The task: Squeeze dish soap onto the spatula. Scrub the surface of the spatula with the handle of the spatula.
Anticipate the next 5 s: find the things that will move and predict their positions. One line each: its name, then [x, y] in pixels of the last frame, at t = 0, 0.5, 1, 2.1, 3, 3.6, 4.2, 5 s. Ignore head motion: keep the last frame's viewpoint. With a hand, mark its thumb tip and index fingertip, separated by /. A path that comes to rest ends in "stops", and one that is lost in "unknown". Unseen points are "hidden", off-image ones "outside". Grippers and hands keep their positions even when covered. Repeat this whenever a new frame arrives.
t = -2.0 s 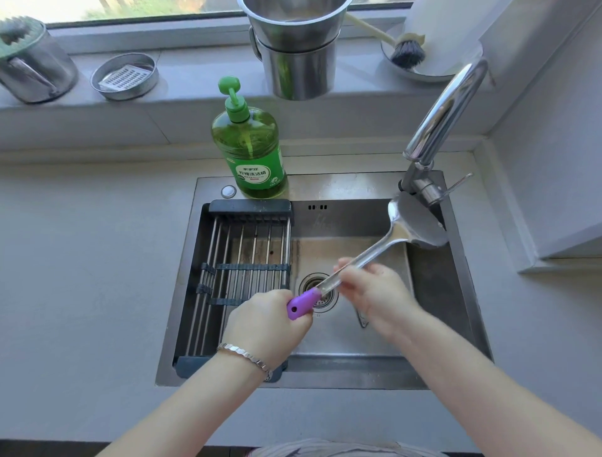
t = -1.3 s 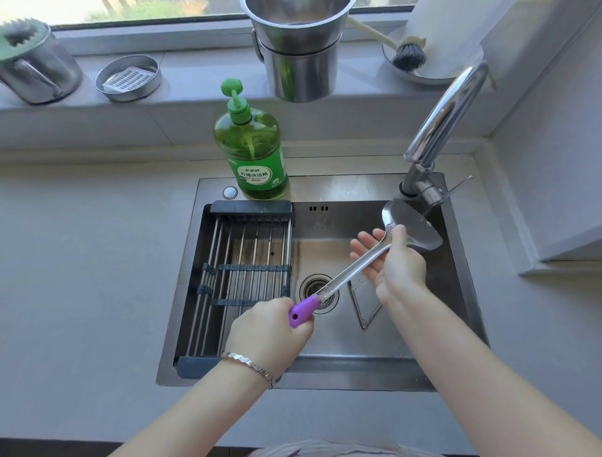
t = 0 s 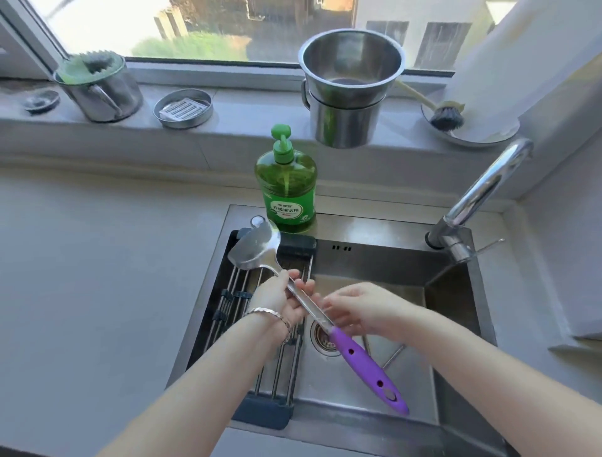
steel spatula with purple handle: [315, 312] [269, 259] [270, 265] [285, 252] [297, 291] [294, 295] [304, 283] [310, 292]
left hand: [294, 274]/[301, 276] [247, 237]/[252, 236] [251, 242]/[256, 241] [254, 236]/[260, 232] [260, 277]/[267, 271] [261, 288]/[265, 282] [259, 262]/[273, 264] [271, 254]/[285, 257]
right hand: [320, 300]/[315, 309] [274, 122]/[270, 151] [270, 126]/[271, 140] [321, 254]/[312, 255] [363, 302]/[370, 274] [354, 301]/[380, 276] [378, 291]/[380, 278] [353, 309]/[359, 316]

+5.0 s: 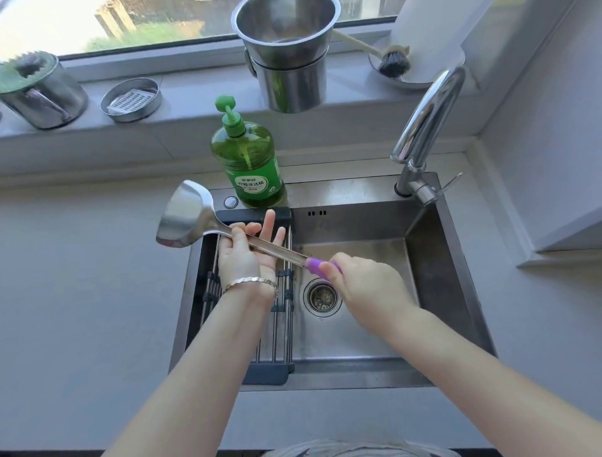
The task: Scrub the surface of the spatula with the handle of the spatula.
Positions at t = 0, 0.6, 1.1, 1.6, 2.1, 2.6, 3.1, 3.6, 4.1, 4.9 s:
steel spatula with purple handle: [279, 253] [280, 264] [270, 258] [275, 255] [287, 262] [282, 257] [292, 272] [303, 276] [309, 272] [291, 266]
left hand: [237, 224]/[248, 223] [209, 222]/[230, 241] [193, 233]/[218, 251] [201, 231]/[227, 246] [221, 250]/[233, 266] [214, 248]/[226, 263] [221, 246]/[234, 265] [242, 246]/[260, 269] [248, 239]/[267, 263] [214, 234]/[233, 257]
right hand: [321, 260]/[332, 268] [337, 272]/[340, 306] [335, 275]/[350, 253] [302, 265]/[328, 255] [328, 264]/[363, 236] [328, 255]/[351, 229] [337, 277]/[372, 287] [324, 259]/[343, 286] [350, 280]/[353, 275] [363, 256]/[385, 298]

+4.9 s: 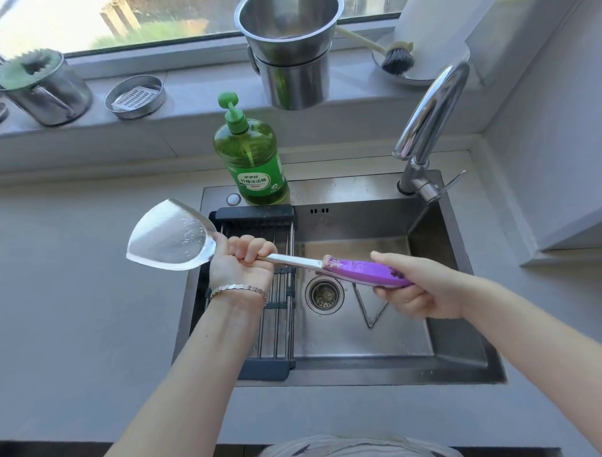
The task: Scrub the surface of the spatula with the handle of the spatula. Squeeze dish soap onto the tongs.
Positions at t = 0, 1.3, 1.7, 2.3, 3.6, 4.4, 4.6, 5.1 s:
steel spatula with purple handle: [292, 261] [265, 265] [259, 251] [262, 243] [305, 262] [308, 281] [310, 292] [322, 288]
left hand: [215, 230]/[234, 252] [259, 264]/[244, 260] [246, 248]/[240, 246] [253, 241]/[242, 242] [301, 279]/[287, 284] [316, 318]/[295, 314] [312, 317]/[301, 323] [293, 316]/[284, 303]
right hand: [364, 252]/[385, 294] [300, 169]/[295, 186] [227, 92]/[229, 119] [222, 101]/[223, 112] [314, 250]/[319, 238] [309, 291]/[321, 247] [304, 313]/[314, 268] [279, 326]/[293, 284]

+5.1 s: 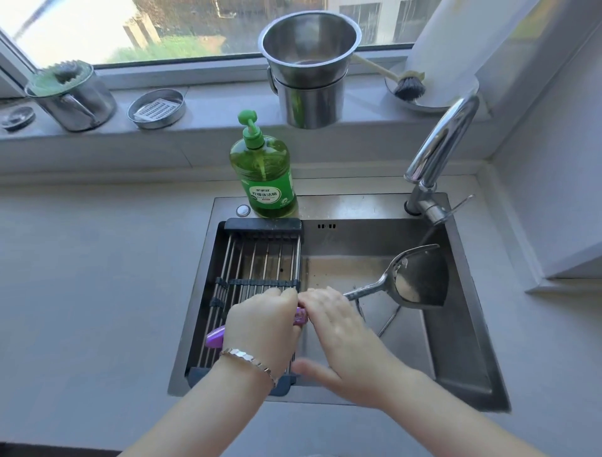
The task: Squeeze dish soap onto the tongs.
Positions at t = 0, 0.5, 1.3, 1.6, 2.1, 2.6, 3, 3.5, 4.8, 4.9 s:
steel spatula with purple handle: [329, 303] [323, 301] [305, 317] [299, 326] [295, 315] [295, 310] [303, 320] [302, 312] [320, 321] [328, 324]
left hand: [299, 330]/[292, 317] [308, 304]/[287, 319] [294, 308]/[275, 313] [289, 319]/[269, 323] [282, 307]/[267, 312] [287, 304]/[272, 310] [297, 313]/[281, 318] [269, 335]/[254, 335] [314, 330]/[301, 339] [326, 334]/[311, 342]
right hand: [287, 340]/[301, 298] [294, 362]/[309, 300] [362, 344]/[358, 271] [368, 353]/[363, 280] [374, 344]/[380, 299] [373, 331]/[385, 301] [369, 292]/[381, 250] [379, 275]/[403, 293] [386, 294]/[387, 297] [392, 295]/[390, 301]

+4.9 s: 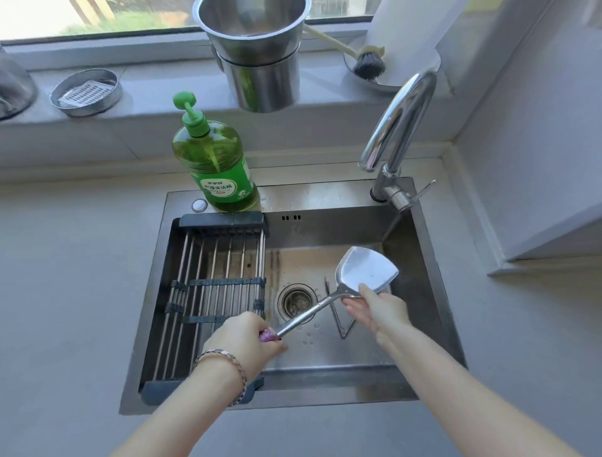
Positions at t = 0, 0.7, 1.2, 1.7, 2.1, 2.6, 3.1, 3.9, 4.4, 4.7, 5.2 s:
steel spatula with purple handle: [294, 322] [306, 307] [299, 303] [335, 306] [336, 315] [332, 307] stops
small metal tongs: [343, 313] [352, 311] [359, 308] [397, 290] [378, 294] [294, 267] [207, 210] [200, 200] [204, 206] [195, 198] [225, 205]
left hand: [288, 336]/[271, 347] [297, 317]/[294, 308] [300, 312]/[287, 307] [333, 328]/[332, 317] [340, 340]/[335, 329] [311, 276]/[310, 285] [209, 222]/[206, 233] [198, 205]/[203, 209] [201, 213]/[208, 212] [193, 204]/[200, 200] unknown
right hand: [359, 288]/[357, 295] [346, 330]/[349, 322] [360, 322]/[362, 323] [405, 299]/[413, 306] [386, 308]/[390, 319] [296, 289]/[300, 298] [232, 145]/[238, 171] [174, 100]/[176, 115] [174, 98]/[173, 118] [200, 117]/[182, 138] unknown

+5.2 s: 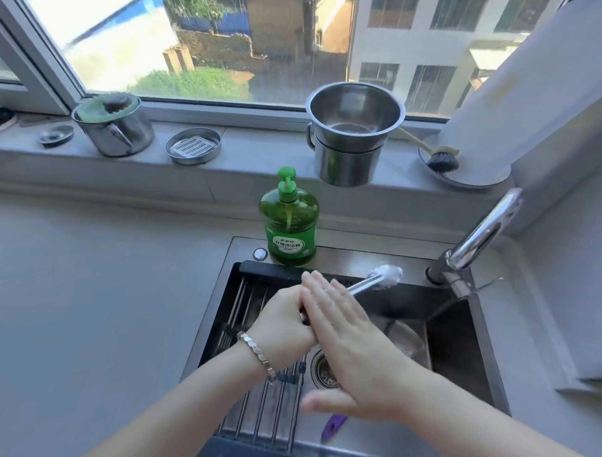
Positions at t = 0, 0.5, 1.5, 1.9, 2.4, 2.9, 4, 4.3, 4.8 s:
small metal tongs: [313, 277] [356, 297] [355, 346] [356, 348] [334, 322] [349, 332] [292, 316] [282, 316] [282, 288]

